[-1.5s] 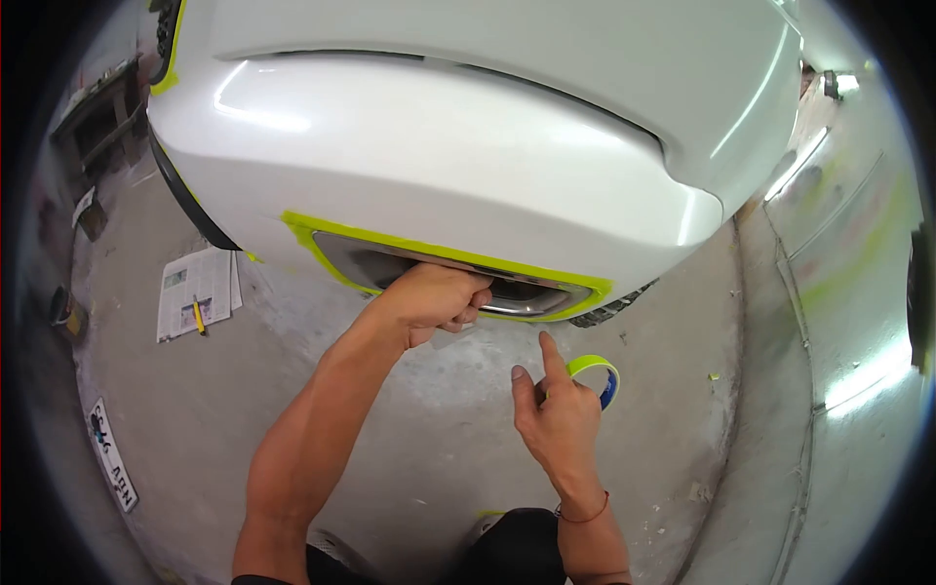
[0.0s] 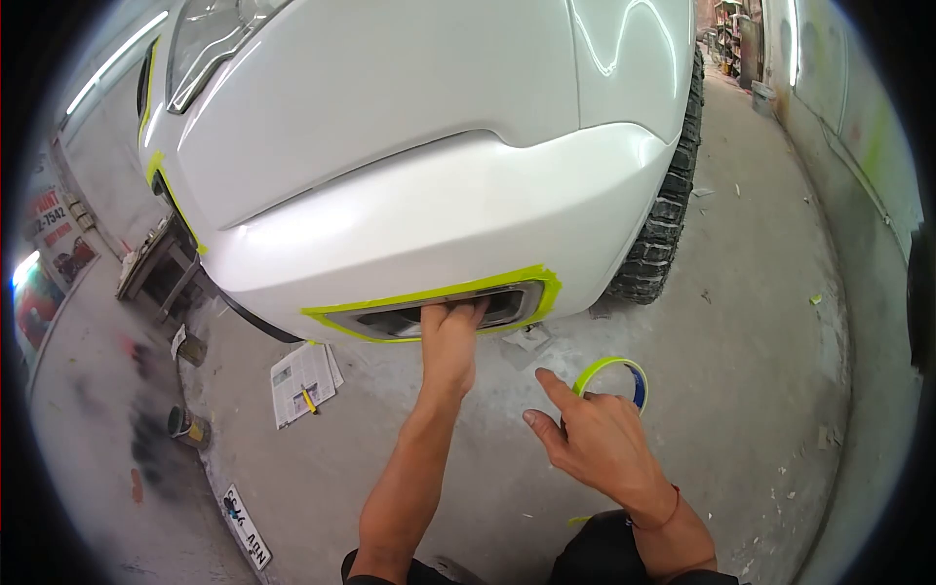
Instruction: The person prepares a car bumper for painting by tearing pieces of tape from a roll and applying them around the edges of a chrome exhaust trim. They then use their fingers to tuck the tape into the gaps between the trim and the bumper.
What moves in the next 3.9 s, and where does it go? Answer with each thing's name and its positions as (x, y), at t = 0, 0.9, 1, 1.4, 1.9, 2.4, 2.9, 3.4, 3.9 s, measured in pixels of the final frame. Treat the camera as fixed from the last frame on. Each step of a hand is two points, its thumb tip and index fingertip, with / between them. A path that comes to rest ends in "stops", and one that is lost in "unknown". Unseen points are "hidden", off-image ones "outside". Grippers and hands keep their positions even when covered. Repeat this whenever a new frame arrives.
neon yellow-green masking tape roll: (611, 386) (622, 383) (621, 383) (617, 382) (588, 395) (546, 426) hidden hidden hidden
left hand: (470, 306)/(462, 270) (492, 303)/(479, 299) (487, 302)/(473, 296) (490, 298)/(482, 289) (520, 322)/(482, 280) (434, 374)/(438, 368) (496, 327)/(493, 305) (463, 303)/(499, 290) (515, 298)/(518, 287)
right hand: (536, 418)/(550, 377) (544, 421)/(557, 377) (545, 422)/(557, 378) (539, 420)/(550, 376) (523, 432)/(538, 391) (528, 464)/(533, 438) (570, 465)/(564, 448) (554, 463)/(555, 449) (540, 466)/(539, 449)

